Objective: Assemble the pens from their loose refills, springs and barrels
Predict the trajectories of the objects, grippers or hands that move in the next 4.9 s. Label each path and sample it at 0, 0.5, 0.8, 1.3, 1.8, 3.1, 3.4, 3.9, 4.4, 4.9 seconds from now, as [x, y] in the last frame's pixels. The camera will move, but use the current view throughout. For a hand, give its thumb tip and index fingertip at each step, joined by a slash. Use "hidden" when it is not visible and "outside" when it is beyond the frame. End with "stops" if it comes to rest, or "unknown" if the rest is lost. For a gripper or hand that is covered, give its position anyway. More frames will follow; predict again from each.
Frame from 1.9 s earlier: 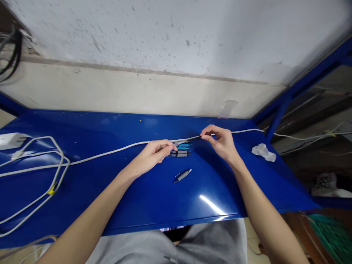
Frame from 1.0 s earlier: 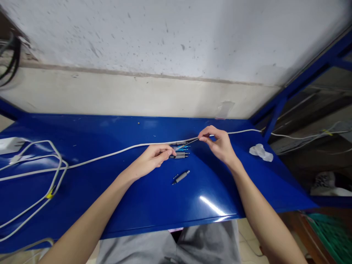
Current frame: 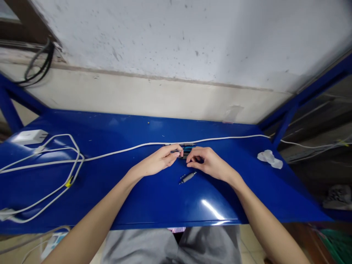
left hand: [182, 154]/[183, 157] [184, 153]/[181, 161] [184, 154]/[181, 161] [183, 154]/[183, 159] [182, 153]/[183, 159] [182, 153]/[183, 159] [182, 154]/[184, 160] [185, 157]/[181, 163] [185, 158]/[181, 164] [182, 153]/[182, 156]
right hand: [186, 165]/[186, 165] [180, 174]/[180, 176] [182, 169]/[182, 173] [185, 163]/[185, 166] [185, 163]/[185, 166] [188, 157]/[187, 159] [188, 151]/[187, 153] [185, 154]/[184, 157] [181, 152]/[184, 155] [185, 184]/[182, 177]

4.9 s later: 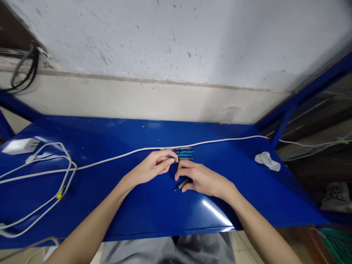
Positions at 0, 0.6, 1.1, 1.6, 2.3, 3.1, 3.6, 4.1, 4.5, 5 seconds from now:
grey-grip pen front section: [183, 184] [185, 152] [186, 152] [186, 156] hidden hidden [181, 161] [187, 158] [189, 154] hidden
left hand: [177, 160]/[177, 162] [174, 158]/[175, 162] [174, 159]/[175, 162] [176, 161]/[178, 163] [177, 169]/[189, 152] [175, 170]/[188, 147] [167, 160]/[171, 140] [169, 153]/[169, 154] [170, 153]/[171, 152] [172, 156]/[173, 155]
right hand: [181, 191]/[178, 184] [190, 148]/[190, 147] [189, 150]/[190, 149] [190, 156]/[189, 151] [176, 163]/[178, 171] [176, 164]/[173, 167] [175, 159]/[174, 166] [189, 148]/[189, 169] [182, 156]/[182, 151] [184, 152]/[187, 162]

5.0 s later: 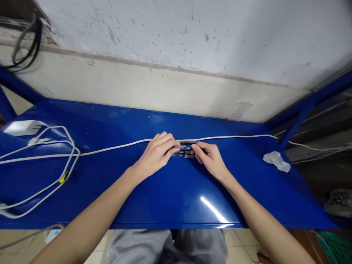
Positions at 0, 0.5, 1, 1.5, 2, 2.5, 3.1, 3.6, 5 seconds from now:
left hand: [179, 148]/[180, 148] [180, 148]/[178, 149] [181, 150]/[178, 151] [183, 152]/[180, 153] [182, 151]/[180, 153] [183, 152]/[182, 153] [185, 162]/[181, 163] [180, 162]/[178, 162] [182, 160]/[189, 150]
right hand: [192, 145]/[194, 156] [191, 147]/[194, 158] [189, 152]/[189, 149] [191, 150]/[197, 161] [189, 153]/[189, 151] [190, 152]/[192, 159] [187, 156]/[188, 160] [187, 157]/[184, 156] [185, 162]/[178, 141]

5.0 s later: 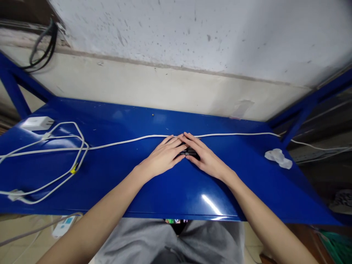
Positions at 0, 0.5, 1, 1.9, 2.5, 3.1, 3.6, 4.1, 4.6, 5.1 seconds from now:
bunch of blue and black pens: [187, 151] [187, 150] [187, 146] [188, 145] [185, 144] [180, 144] [180, 143] stops
left hand: [184, 155]/[192, 146] [184, 156]/[193, 145] [182, 154]/[183, 154] [183, 145]/[184, 146] [175, 147]/[179, 152] [174, 139]/[174, 146] [174, 141]/[173, 148] [173, 143]/[170, 151] stops
right hand: [187, 157]/[181, 136] [187, 156]/[182, 136] [190, 156]/[189, 152] [193, 147]/[187, 146] [189, 148]/[185, 144] [185, 140]/[181, 139] [181, 142]/[180, 145] [178, 145]/[176, 145] [182, 143]/[177, 145] [177, 147]/[177, 148]

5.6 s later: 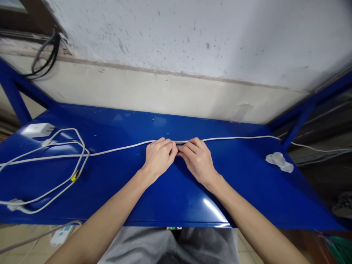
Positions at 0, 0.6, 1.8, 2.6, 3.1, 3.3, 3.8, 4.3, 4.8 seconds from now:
black ink refill: hidden hidden hidden hidden [204, 175] [203, 185] [188, 181] [182, 186] [188, 182]
bunch of blue and black pens: [179, 147] [180, 148] [182, 148] [180, 147] [187, 147] stops
left hand: [174, 142]/[172, 153] [178, 145]/[178, 149] [170, 140]/[174, 146] [192, 159]/[191, 162] [183, 158]/[186, 156] [182, 159]/[186, 158] [182, 159]/[185, 158] [184, 159]/[186, 159] [182, 161]/[183, 162]
right hand: [179, 151]/[177, 151] [189, 146]/[184, 149] [194, 140]/[192, 145] [193, 143]/[196, 154] [189, 154]/[197, 164] [185, 172]/[194, 178] [187, 168]/[186, 171] [190, 169]/[185, 174] [188, 175]/[187, 175]

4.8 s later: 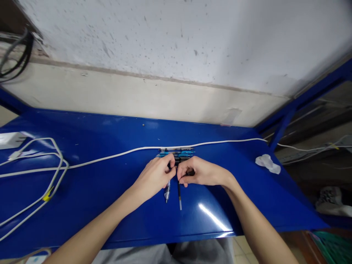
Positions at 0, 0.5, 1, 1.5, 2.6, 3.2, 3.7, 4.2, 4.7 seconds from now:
bunch of blue and black pens: [178, 154] [178, 154] [178, 154] [175, 155] [179, 155] [170, 153] [173, 154] stops
left hand: [173, 168]/[174, 170] [171, 171]/[172, 174] [174, 165]/[174, 169] [166, 152]/[165, 155] [172, 153]/[175, 151] [157, 158]/[166, 159] [157, 159]/[167, 157] [168, 153]/[168, 153] [169, 155]/[169, 160]
right hand: [180, 184]/[178, 184] [172, 184]/[172, 185] [181, 175]/[183, 179] [178, 178]/[181, 169] [183, 150]/[181, 150] [175, 154]/[172, 157] [173, 156]/[170, 152] [178, 155]/[175, 161] [178, 155]/[173, 156]

